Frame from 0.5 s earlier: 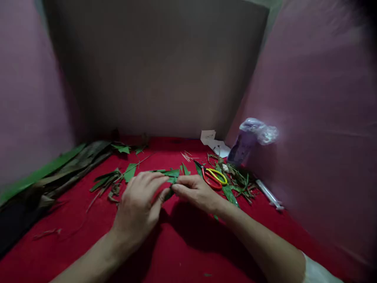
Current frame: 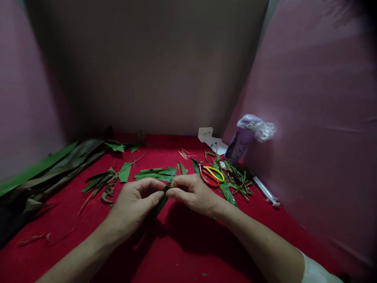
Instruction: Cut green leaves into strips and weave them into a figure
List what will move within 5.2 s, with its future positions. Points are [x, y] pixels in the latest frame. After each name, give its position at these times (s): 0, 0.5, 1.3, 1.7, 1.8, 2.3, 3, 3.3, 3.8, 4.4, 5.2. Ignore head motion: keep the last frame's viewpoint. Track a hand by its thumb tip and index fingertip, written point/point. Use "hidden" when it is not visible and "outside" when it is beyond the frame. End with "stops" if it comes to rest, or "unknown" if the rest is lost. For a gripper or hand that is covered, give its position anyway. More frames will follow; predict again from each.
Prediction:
scissors with red and yellow handles: [208, 174] [208, 174] [204, 171] [202, 183] [190, 191] [184, 204] [183, 206] [182, 206] [182, 205] [182, 205] [196, 181]
folded green leaf strip: [161, 204] [161, 211] [158, 217] [156, 214] [154, 210] [154, 207] [157, 209] [159, 207] stops
left hand: [167, 192]/[166, 191] [168, 194]/[166, 190] [165, 190]/[161, 187] [164, 187]/[160, 184] [162, 185]/[160, 181] stops
right hand: [168, 192]/[180, 199] [168, 193]/[176, 200] [209, 176]/[205, 171] [192, 183]/[192, 177] [181, 196]/[181, 189] [167, 221]/[177, 199] [162, 235]/[173, 198] [163, 237]/[176, 202] [162, 238]/[176, 205] [161, 237]/[174, 206] [191, 181]/[194, 178]

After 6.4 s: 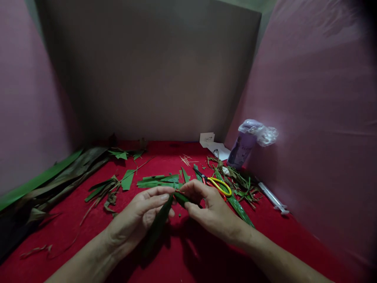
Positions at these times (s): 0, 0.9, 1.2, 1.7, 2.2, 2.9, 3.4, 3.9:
folded green leaf strip: [165, 211] [177, 200] [177, 201] [174, 208] [174, 206] [174, 207] [171, 187] [172, 185]
left hand: [171, 197]/[175, 190] [167, 211]/[180, 201] [166, 209]/[178, 207] [166, 212]/[176, 212] [160, 210]/[168, 211] [160, 208]/[165, 208] outside/[227, 263] [139, 160]/[143, 156]
right hand: [188, 204]/[179, 197] [190, 206]/[179, 201] [187, 204]/[181, 202] [185, 204]/[185, 207] [191, 201]/[189, 205] [192, 204]/[196, 209] [194, 193]/[196, 198] [193, 191]/[194, 197]

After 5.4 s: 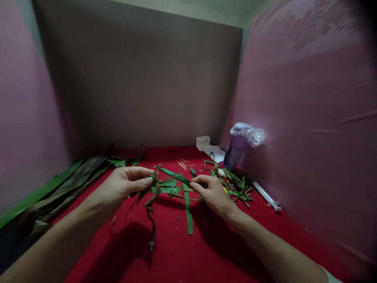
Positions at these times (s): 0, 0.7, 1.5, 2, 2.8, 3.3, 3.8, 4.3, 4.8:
folded green leaf strip: [176, 176] [163, 189] [157, 195] [155, 197] [153, 199] [158, 208] [157, 219] [157, 218] [165, 212]
woven leaf figure with brown tail: [151, 197] [177, 216] [178, 216] [179, 217] [177, 216] [173, 224] [182, 220] [182, 222] [190, 214]
left hand: [156, 182]/[156, 177] [181, 205]/[181, 194] [178, 204]/[179, 199] [177, 203]/[178, 196] [175, 201]/[175, 192] [175, 202]/[173, 194] [177, 209]/[174, 200] [177, 213]/[174, 203] [177, 214]/[183, 198]
right hand: [192, 183]/[190, 189] [185, 194]/[183, 198] [186, 197]/[183, 200] [186, 198]/[184, 200] [186, 198]/[185, 204] [181, 203]/[177, 210] [178, 203]/[186, 200] [180, 203]/[184, 208] [186, 194]/[192, 201]

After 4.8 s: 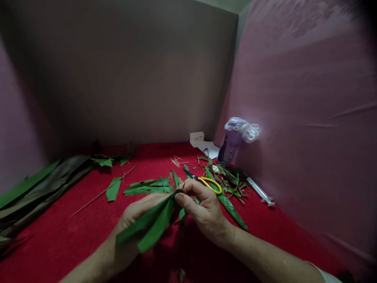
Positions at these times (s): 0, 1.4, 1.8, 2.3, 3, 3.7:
folded green leaf strip: [153, 219] [162, 213] [162, 210] [163, 210] [163, 211] [158, 218]
woven leaf figure with brown tail: [181, 218] [171, 229] [169, 223] [169, 222] [171, 227] [166, 231]
left hand: [167, 220]/[174, 201] [167, 212]/[173, 208] [165, 211]/[173, 209] [162, 214]/[172, 215] [167, 216]/[171, 208] [166, 210]/[163, 217]
right hand: [177, 196]/[185, 203] [168, 210]/[172, 211] [166, 209]/[169, 207] [169, 209]/[168, 209] [170, 212]/[168, 217] [164, 211]/[171, 216]

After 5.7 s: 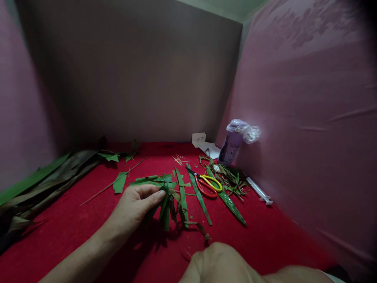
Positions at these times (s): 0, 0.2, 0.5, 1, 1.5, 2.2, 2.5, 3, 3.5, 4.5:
folded green leaf strip: [161, 202] [160, 201] [160, 202] [162, 201] [163, 197] [164, 199] [164, 199] [162, 200] [160, 203] [145, 171]
left hand: [169, 193]/[166, 199] [167, 191]/[165, 198] [169, 194]/[170, 197] [168, 195]/[167, 201] [164, 193]/[158, 193] [165, 195]/[158, 204] [165, 196]/[159, 207] [168, 195]/[162, 202] [166, 194]/[160, 203] [147, 173]/[140, 182]

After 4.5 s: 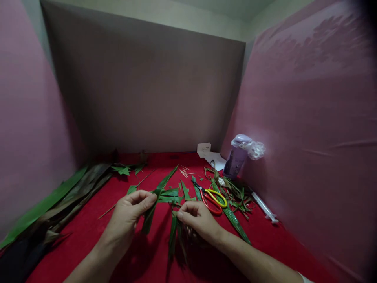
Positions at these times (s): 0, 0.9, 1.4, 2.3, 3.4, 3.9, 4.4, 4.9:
folded green leaf strip: [157, 193] [187, 199] [183, 201] [183, 203] [210, 225] [213, 217] [201, 202] [191, 201]
woven leaf figure with brown tail: [176, 228] [184, 227] stops
left hand: [159, 196]/[154, 203] [179, 219]/[176, 228] [180, 217]/[179, 205] [177, 219]/[179, 207] [161, 223]/[175, 219] [173, 222]/[183, 219] [176, 224]/[181, 224] [177, 224]/[183, 208]
right hand: [175, 212]/[181, 222] [187, 205]/[185, 206] [183, 212]/[183, 207] [184, 211]/[183, 208] [192, 219]/[189, 221] [189, 219]/[188, 223] [184, 216]/[185, 220] [180, 215]/[182, 216]

